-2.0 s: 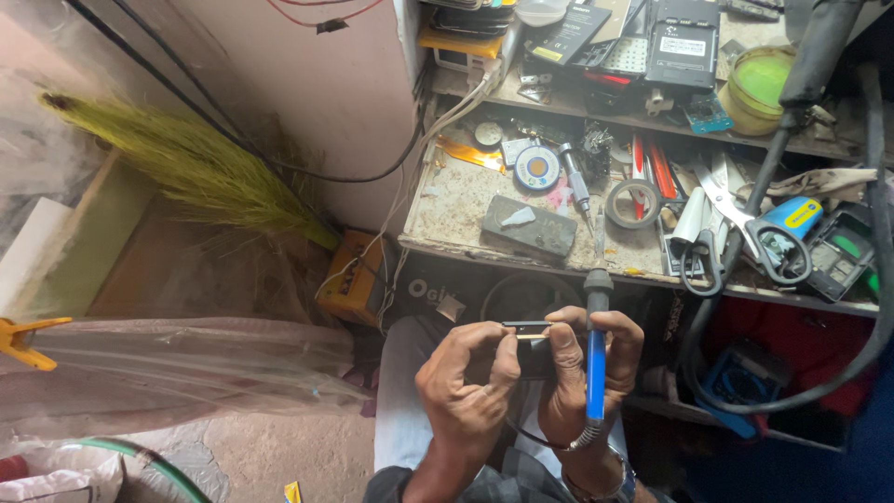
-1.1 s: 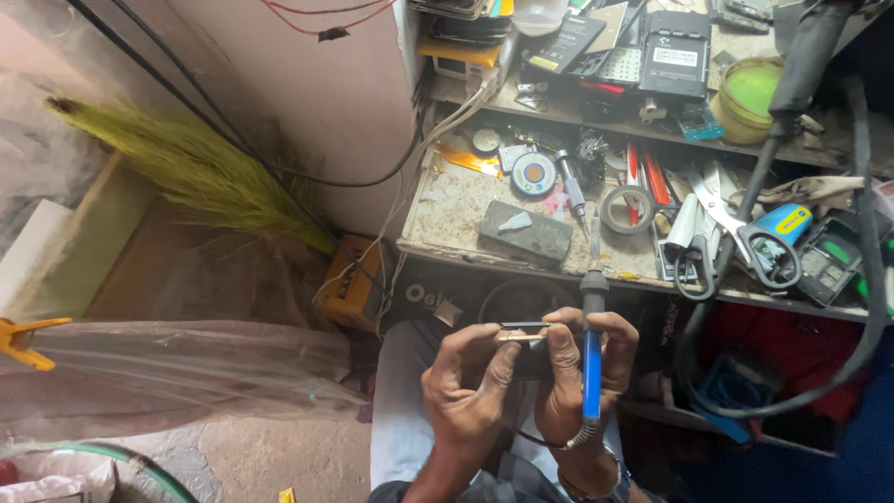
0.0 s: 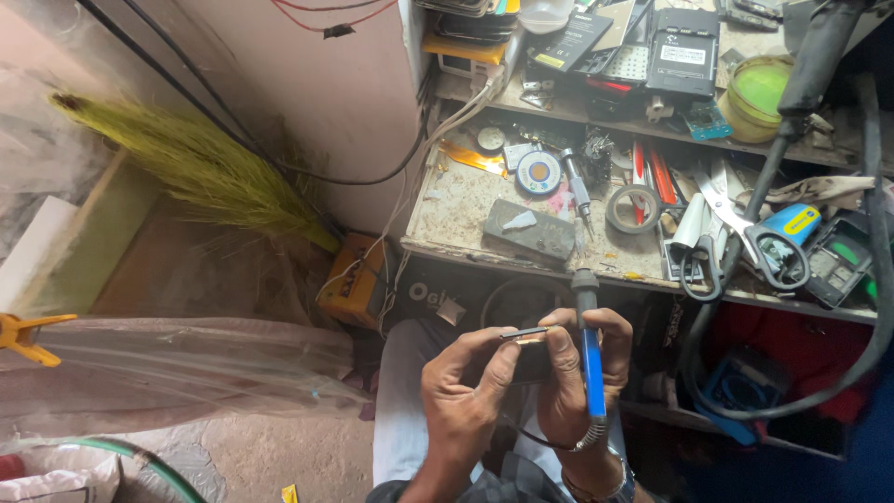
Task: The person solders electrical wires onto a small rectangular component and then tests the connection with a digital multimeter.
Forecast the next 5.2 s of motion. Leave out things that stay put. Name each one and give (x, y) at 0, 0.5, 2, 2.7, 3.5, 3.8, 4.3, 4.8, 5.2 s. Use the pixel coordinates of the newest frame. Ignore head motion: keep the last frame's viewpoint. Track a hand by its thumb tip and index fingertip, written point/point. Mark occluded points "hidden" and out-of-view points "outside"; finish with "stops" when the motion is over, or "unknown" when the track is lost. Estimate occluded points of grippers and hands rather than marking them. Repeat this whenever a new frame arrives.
blue-handled soldering iron: (590, 327) (587, 327) (588, 311) (582, 275) (555, 271) (563, 272) (607, 295) (619, 326) (608, 314)
flat rectangular phone battery pack: (525, 347) (523, 348) (466, 327) (481, 283) (498, 293) (500, 299) (505, 293) (494, 275) (495, 273)
left hand: (513, 352)/(514, 335) (511, 348)/(514, 336) (482, 319)/(459, 298) (494, 274)/(476, 262) (505, 304)/(490, 275) (509, 307)/(496, 278) (506, 302)/(502, 276) (492, 286)/(487, 266) (492, 286)/(487, 264)
right hand: (556, 337)/(586, 314) (553, 337)/(582, 314) (552, 323)/(581, 296) (546, 282)/(576, 263) (518, 287)/(544, 260) (527, 294)/(554, 267) (582, 309)/(599, 287) (625, 332)/(611, 317) (612, 314)/(598, 299)

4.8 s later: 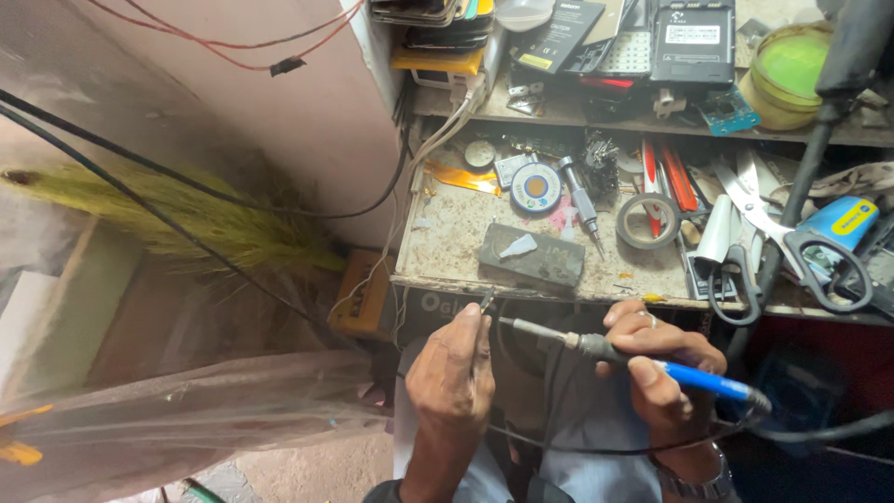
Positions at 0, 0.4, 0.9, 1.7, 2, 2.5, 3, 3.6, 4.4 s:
blue-handled soldering iron: (631, 359) (618, 344) (614, 343) (616, 346) (628, 345) (634, 347) (652, 341) (670, 331) (343, 363)
flat rectangular phone battery pack: (485, 313) (486, 310) (486, 313) (485, 313) (483, 314) (481, 315) (452, 332) (446, 361) (316, 477)
left hand: (485, 323)/(473, 308) (486, 322)/(475, 304) (485, 322)/(474, 306) (485, 323)/(474, 307) (484, 325)/(472, 310) (480, 326)/(469, 311) (461, 337)/(437, 321) (431, 352)/(413, 330) (261, 412)/(233, 402)
right hand: (637, 368)/(622, 348) (622, 346)/(607, 325) (612, 347)/(599, 323) (619, 350)/(602, 330) (640, 347)/(620, 326) (643, 351)/(620, 333) (668, 349)/(640, 328) (671, 353)/(667, 321) (351, 377)/(296, 342)

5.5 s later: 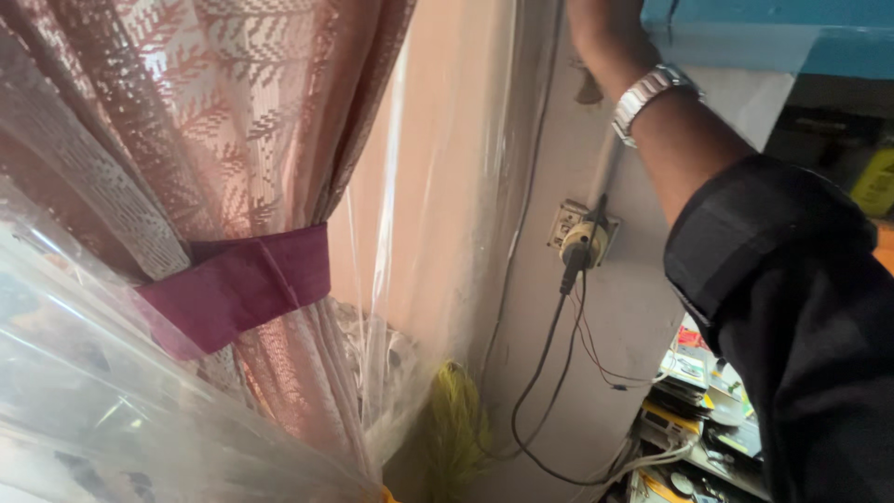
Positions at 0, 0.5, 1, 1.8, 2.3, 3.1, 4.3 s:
left hand: (395, 474)/(395, 459) (399, 490)/(403, 477) outside outside outside outside outside

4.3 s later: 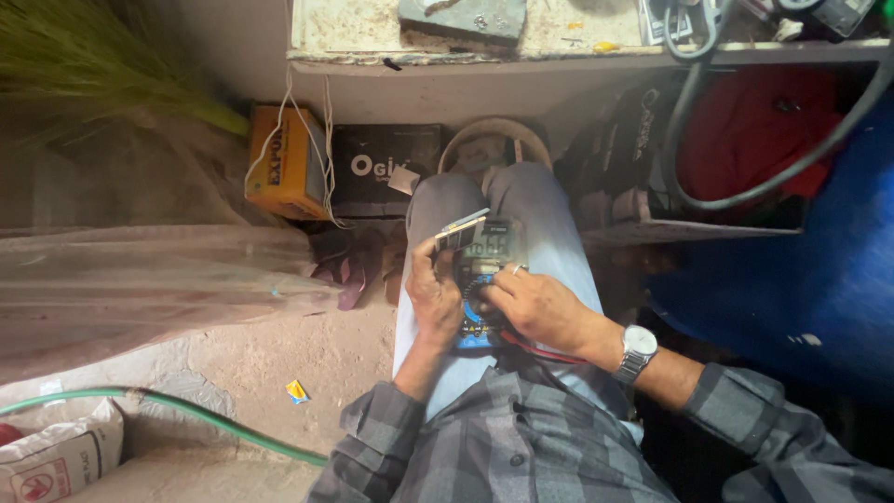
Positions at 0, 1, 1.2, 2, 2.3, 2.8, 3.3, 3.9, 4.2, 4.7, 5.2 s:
flat rectangular phone battery pack: (461, 231) (451, 229) (457, 232) (479, 281) (493, 287) (503, 268) (530, 281) (470, 269) (464, 255) (441, 192) (435, 21)
red and black test leads: (542, 354) (542, 354) (542, 354) (542, 354) (568, 352) (714, 403) (721, 464) (572, 399) (593, 359) hidden (655, 7)
left hand: (450, 250)/(441, 240) (442, 249)/(435, 238) (442, 249)/(435, 239) (470, 295)/(465, 281) (474, 301)/(472, 286) (493, 291)/(495, 269) (511, 297)/(523, 284) (449, 290)/(459, 271) (437, 279)/(436, 257) (429, 202)/(413, 184) (404, 53)/(400, 22)
right hand: (504, 325)/(491, 298) (508, 312)/(483, 299) (510, 310)/(483, 298) (615, 368)/(603, 338) (577, 345)/(568, 335) (728, 331)/(717, 325) (562, 418)/(557, 378) (536, 378)/(532, 345) (590, 337)/(583, 328) (853, 303)/(844, 226) (502, 22)/outside

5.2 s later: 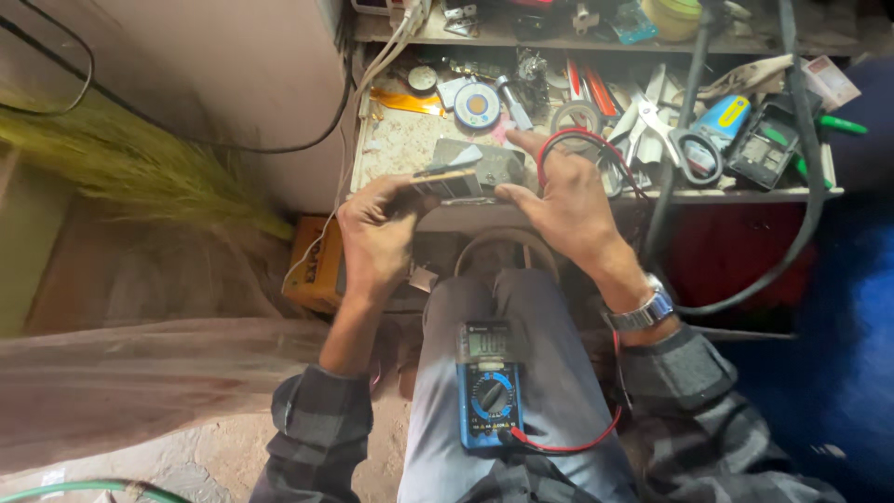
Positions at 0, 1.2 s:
flat rectangular phone battery pack: (451, 184) (468, 193)
red and black test leads: (601, 210) (602, 188)

